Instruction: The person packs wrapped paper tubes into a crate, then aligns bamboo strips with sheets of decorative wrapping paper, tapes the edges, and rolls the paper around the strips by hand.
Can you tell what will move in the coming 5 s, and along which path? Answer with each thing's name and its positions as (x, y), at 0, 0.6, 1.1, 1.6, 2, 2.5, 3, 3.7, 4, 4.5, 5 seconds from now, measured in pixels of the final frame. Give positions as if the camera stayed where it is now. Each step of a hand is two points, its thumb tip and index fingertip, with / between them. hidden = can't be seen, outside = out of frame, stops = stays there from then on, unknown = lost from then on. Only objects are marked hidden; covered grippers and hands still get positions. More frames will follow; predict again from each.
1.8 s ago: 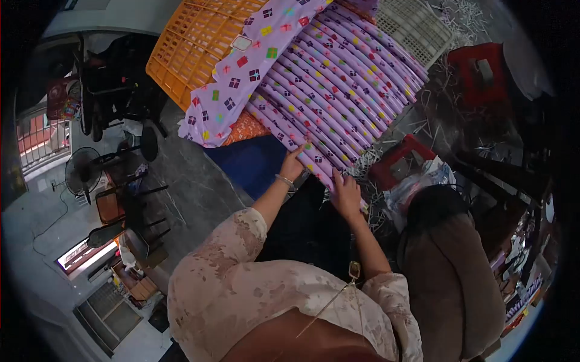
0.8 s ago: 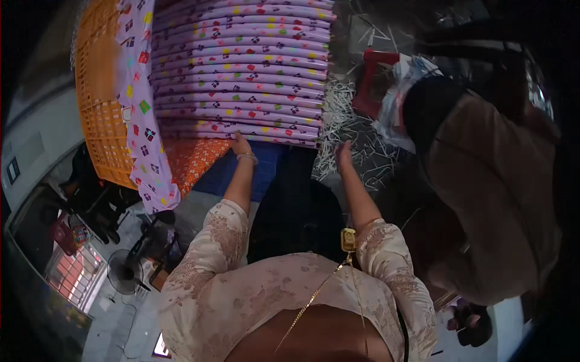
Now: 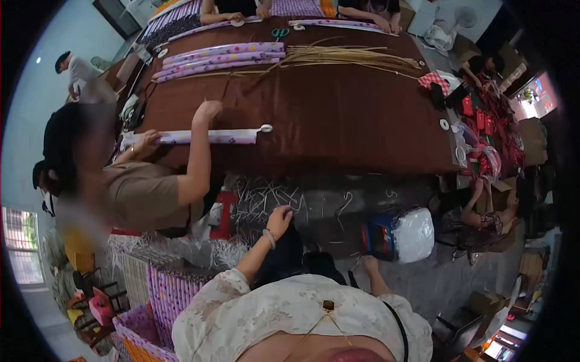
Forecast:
purple patterned wrapping paper roll: (220, 56) (220, 56) (220, 56) (220, 56) (224, 61) (220, 57) (244, 64) (265, 61) (370, 29) (353, 116) (361, 107)
left hand: (291, 213)/(289, 207) (342, 119)/(336, 102) (335, 110)/(331, 96) (334, 109)/(330, 96) (336, 107)/(330, 98) (336, 107)/(329, 95) (275, 70)/(269, 71) (281, 51)/(277, 48) (373, 31)/(367, 19) (358, 108)/(360, 104) (347, 103)/(346, 95)
right hand: (363, 257)/(363, 257) (360, 212)/(361, 214) (404, 127)/(401, 128) (354, 56)/(353, 58) (254, 61)/(254, 54) (260, 49)/(259, 41) (275, 61)/(271, 51) (334, 86)/(334, 74) (410, 57)/(419, 46) (396, 120)/(392, 110) (388, 107)/(385, 96)

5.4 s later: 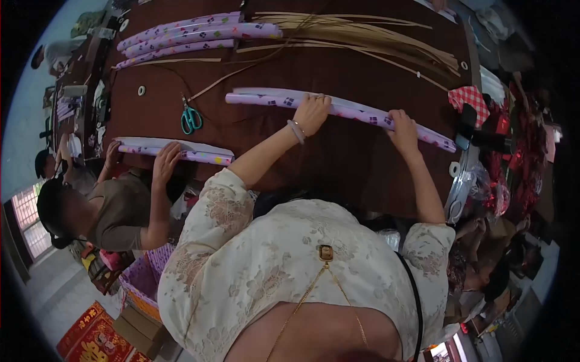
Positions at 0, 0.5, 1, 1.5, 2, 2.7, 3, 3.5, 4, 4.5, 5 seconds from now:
purple patterned wrapping paper roll: (343, 108) (347, 107) (334, 108) (352, 101) stops
purple patterned wrapping paper roll: (199, 34) (199, 34) (200, 39) (202, 46) (204, 70) (347, 164) (365, 150) (346, 156) (343, 164) stops
left hand: (320, 111)/(323, 102) (332, 114)/(333, 99) (326, 101)/(327, 95) (208, 55)/(219, 48) (177, 64)/(188, 42) (325, 166)/(330, 179) (323, 160)/(331, 155) (320, 140)/(334, 126) (318, 147)/(334, 133) (323, 149)/(335, 136) (316, 152)/(321, 135)
right hand: (387, 129)/(390, 115) (356, 84)/(360, 78) (277, 39)/(275, 41) (274, 55)/(273, 64) (300, 171)/(309, 175) (376, 170)/(373, 159) (366, 160)/(366, 146) (353, 169)/(356, 156) (357, 180)/(358, 168) (361, 176)/(364, 163) (348, 180)/(355, 168)

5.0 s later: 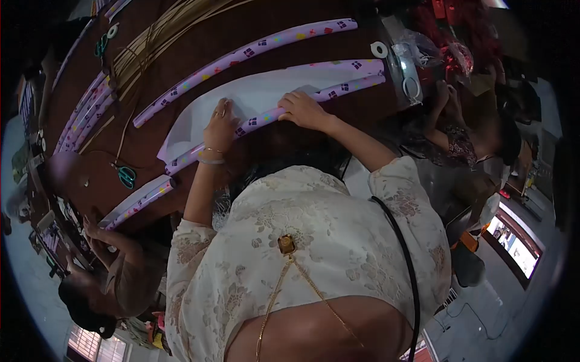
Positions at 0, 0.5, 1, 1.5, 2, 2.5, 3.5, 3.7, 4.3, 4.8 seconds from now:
thin bamboo strip: (96, 135) (96, 135) (96, 135) (96, 135) (96, 135) (86, 147) (93, 136) stops
left hand: (237, 120)/(231, 103) (229, 117)/(231, 103) (237, 118)/(235, 107) (157, 136)/(151, 136) (171, 145)/(166, 141) (93, 59)/(85, 55) (242, 115)/(244, 96) (241, 115)/(243, 96) (248, 116)/(243, 100) (249, 115)/(241, 101)
right hand: (282, 122)/(281, 108) (289, 111)/(283, 101) (307, 109)/(298, 98) (309, 113)/(300, 101) (315, 115)/(309, 103) (320, 114)/(308, 101) (305, 109)/(298, 98) (303, 111)/(297, 100) (301, 110)/(294, 96) (301, 108)/(293, 97)

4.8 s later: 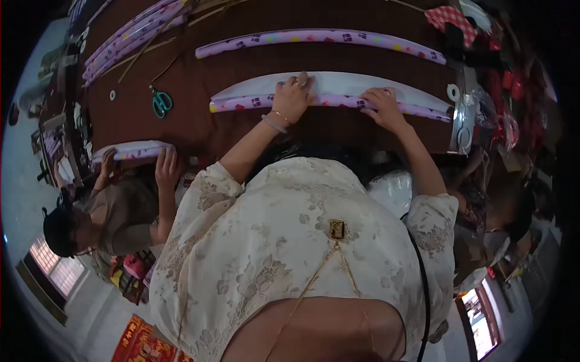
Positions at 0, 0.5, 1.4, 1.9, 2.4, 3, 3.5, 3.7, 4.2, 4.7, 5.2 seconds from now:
purple patterned wrapping paper roll: (333, 97) (334, 95) (325, 98) (322, 94) (333, 97) (329, 95) (322, 92) (332, 92) (334, 93) (320, 90) (311, 91)
white tape roll: (453, 92) (453, 92) (453, 92) (453, 92) (453, 92) (453, 92) (453, 92) (453, 92) (459, 92) (415, 74) (246, 89)
left hand: (314, 96)/(311, 79) (308, 104)/(302, 88) (262, 77)/(254, 74) (262, 97)/(259, 84) (253, 101)/(254, 87) (249, 102)/(251, 91) (249, 104)/(247, 91) (249, 102)/(247, 88) (244, 102)/(244, 89) (246, 101)/(244, 91) (264, 103)/(257, 88)
right hand: (364, 112)/(362, 99) (367, 106)/(369, 94) (365, 112)/(363, 100) (365, 109)/(364, 96) (400, 117)/(407, 103) (408, 114)/(411, 101) (410, 109)/(412, 96) (411, 111)/(414, 99) (438, 98)/(442, 92) (425, 80)/(419, 73) (296, 83)/(290, 84)

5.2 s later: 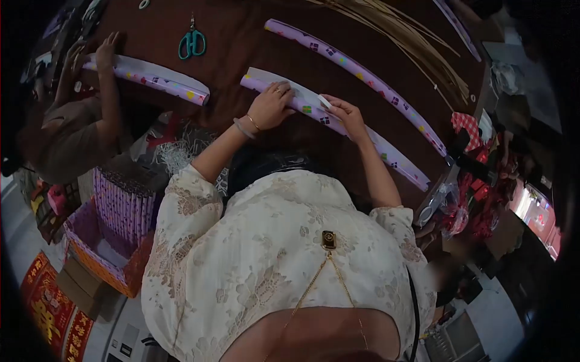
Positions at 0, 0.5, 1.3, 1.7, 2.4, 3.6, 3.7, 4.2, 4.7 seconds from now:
purple patterned wrapping paper roll: (340, 124) (335, 124) (329, 123) (326, 124) (324, 123) (320, 126) (320, 125) (320, 126) (332, 132)
white tape roll: (325, 102) (318, 105) (307, 96) (305, 93) (307, 87) (332, 107) (332, 107) (333, 104) (368, 122)
left hand: (290, 107)/(294, 91) (310, 101)/(308, 97) (262, 81)/(260, 79) (253, 78)/(251, 78) (249, 76)/(247, 76) (245, 76)/(242, 76) stops
right hand: (331, 108)/(324, 105) (327, 115)/(321, 111) (300, 111)/(312, 105) (294, 105)/(306, 103) (297, 102)/(311, 98) (324, 114)/(329, 113) (323, 113)/(329, 114) (323, 111)/(330, 112) (353, 129)/(364, 131)

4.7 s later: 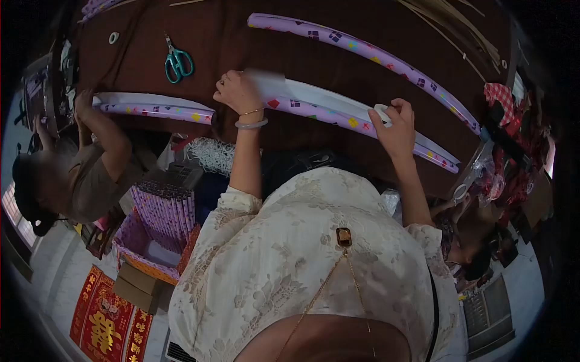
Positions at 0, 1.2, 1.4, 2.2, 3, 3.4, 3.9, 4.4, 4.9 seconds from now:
purple patterned wrapping paper roll: (349, 119) (351, 119) (351, 118) (351, 116) (362, 111) (361, 110) (361, 108) (362, 116) (366, 122)
white tape roll: (383, 114) (394, 120) (393, 119) (388, 113) (383, 101) (381, 100) (372, 97) (419, 128) (443, 146)
left hand: (242, 73)/(237, 76) (243, 73)/(239, 75) (244, 73)/(239, 75) (241, 71)/(233, 71) (359, 86)/(356, 79) (247, 60)/(236, 50) (363, 91)/(354, 83) (344, 93)/(332, 86) (337, 94)/(332, 85)
right hand: (371, 113)/(384, 112) (388, 115)/(396, 119) (387, 114)/(395, 119) (385, 110)/(393, 113) (378, 101)/(387, 102) (377, 100)/(385, 101) (368, 97)/(377, 98) (413, 127)/(416, 129) (439, 145)/(436, 146)

